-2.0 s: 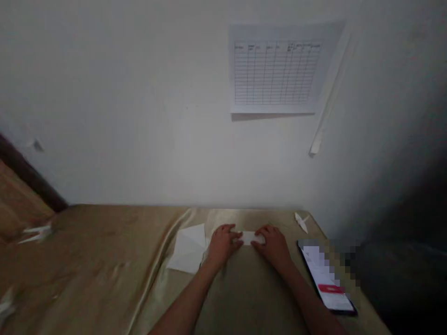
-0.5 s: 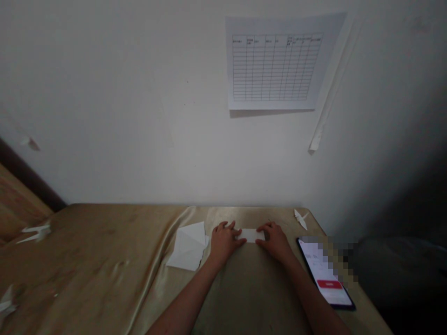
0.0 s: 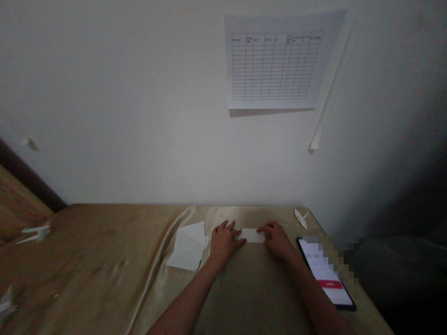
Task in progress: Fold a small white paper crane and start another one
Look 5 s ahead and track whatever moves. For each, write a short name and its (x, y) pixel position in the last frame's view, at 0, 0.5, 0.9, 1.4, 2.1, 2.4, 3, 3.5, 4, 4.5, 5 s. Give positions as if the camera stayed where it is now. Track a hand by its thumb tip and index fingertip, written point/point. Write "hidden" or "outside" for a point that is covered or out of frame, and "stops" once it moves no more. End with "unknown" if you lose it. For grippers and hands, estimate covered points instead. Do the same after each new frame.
right hand: (270, 242)/(258, 232) (262, 239)/(259, 229) (254, 241)/(258, 228) (258, 242)/(258, 228) (266, 242)/(259, 228) (269, 242)/(260, 229) (257, 240)/(259, 230) (254, 240)/(259, 229) (258, 241)/(259, 229) (264, 242)/(261, 229) (269, 242)/(262, 229)

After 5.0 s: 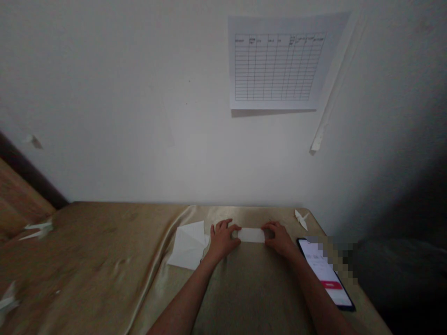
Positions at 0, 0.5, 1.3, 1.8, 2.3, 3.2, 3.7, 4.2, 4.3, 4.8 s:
left hand: (237, 242)/(240, 230) (240, 243)/(239, 231) (240, 243)/(240, 228) (240, 243)/(240, 230) (240, 243)/(241, 236) (242, 250)/(243, 234) (238, 240)/(242, 233) (237, 239)/(243, 231) (237, 240)/(243, 230) (235, 228)/(236, 229)
right hand: (269, 242)/(262, 229) (263, 241)/(261, 228) (264, 242)/(261, 227) (264, 241)/(261, 225) (266, 236)/(262, 229) (260, 248)/(255, 235) (263, 238)/(257, 238) (266, 247)/(253, 239) (263, 245)/(254, 241) (258, 237)/(254, 238)

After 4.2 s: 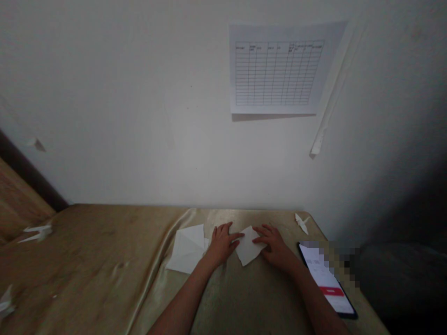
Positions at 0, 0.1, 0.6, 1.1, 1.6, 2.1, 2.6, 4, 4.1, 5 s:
left hand: (237, 243)/(243, 234) (237, 243)/(243, 234) (235, 231)/(236, 233) (239, 240)/(235, 244) (240, 245)/(235, 247) (238, 244)/(242, 234) (239, 244)/(240, 238) (243, 243)/(245, 238) stops
right hand: (266, 251)/(253, 243) (263, 250)/(254, 245) (258, 241)/(254, 242) (256, 240)/(253, 238) (258, 241)/(254, 239) (257, 238)/(254, 239) (256, 240)/(254, 240) (258, 246)/(261, 241) (259, 245)/(260, 242) (260, 243)/(260, 241)

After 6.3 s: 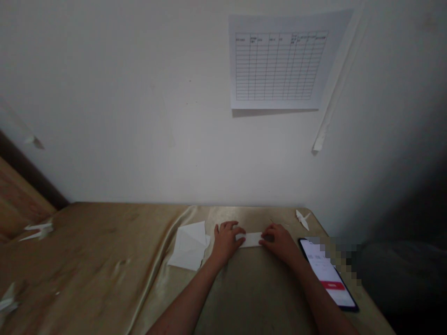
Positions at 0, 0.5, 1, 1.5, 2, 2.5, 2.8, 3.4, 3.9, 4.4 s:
left hand: (243, 240)/(245, 233) (247, 243)/(244, 237) (249, 248)/(244, 236) (248, 249)/(244, 235) (241, 251)/(244, 236) (237, 252)/(244, 235) (237, 252)/(244, 235) (244, 250)/(245, 235) (247, 248)/(245, 237) (249, 249)/(245, 236)
right hand: (261, 241)/(262, 238) (258, 243)/(257, 238) (254, 246)/(253, 236) (255, 247)/(253, 236) (261, 246)/(254, 237) (268, 247)/(256, 238) (270, 246)/(257, 237) (261, 246)/(255, 235) (256, 246)/(253, 232) (253, 246)/(252, 231)

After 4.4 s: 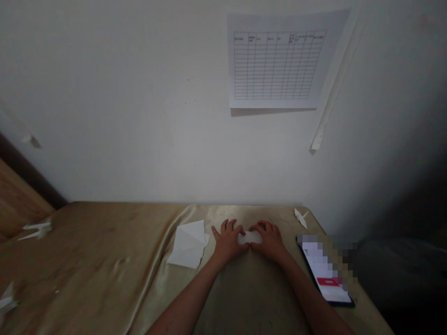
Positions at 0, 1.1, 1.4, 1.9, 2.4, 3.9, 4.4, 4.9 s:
left hand: (248, 247)/(243, 234) (233, 248)/(242, 236) (238, 248)/(244, 237) (247, 248)/(242, 235) (247, 246)/(243, 233) (232, 248)/(241, 235) (238, 252)/(242, 234) (239, 250)/(242, 233)
right hand: (252, 245)/(250, 230) (268, 244)/(255, 233) (262, 241)/(254, 233) (255, 244)/(254, 231) (255, 244)/(253, 231) (268, 244)/(256, 233) (260, 251)/(256, 233) (261, 248)/(255, 234)

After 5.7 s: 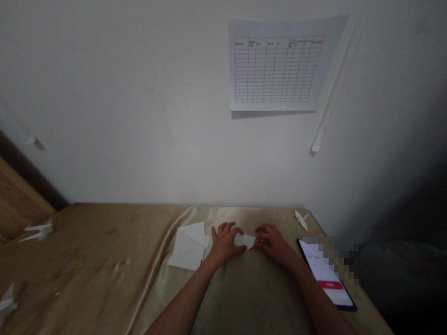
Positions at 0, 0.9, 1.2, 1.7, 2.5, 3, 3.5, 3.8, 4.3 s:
right hand: (256, 244)/(255, 245) (255, 235)/(253, 235) (254, 235)/(254, 235) (254, 235)/(254, 235) (253, 235)/(254, 234) (253, 235)/(254, 234) (253, 235)/(254, 234) (256, 238)/(256, 233) (260, 235)/(259, 233)

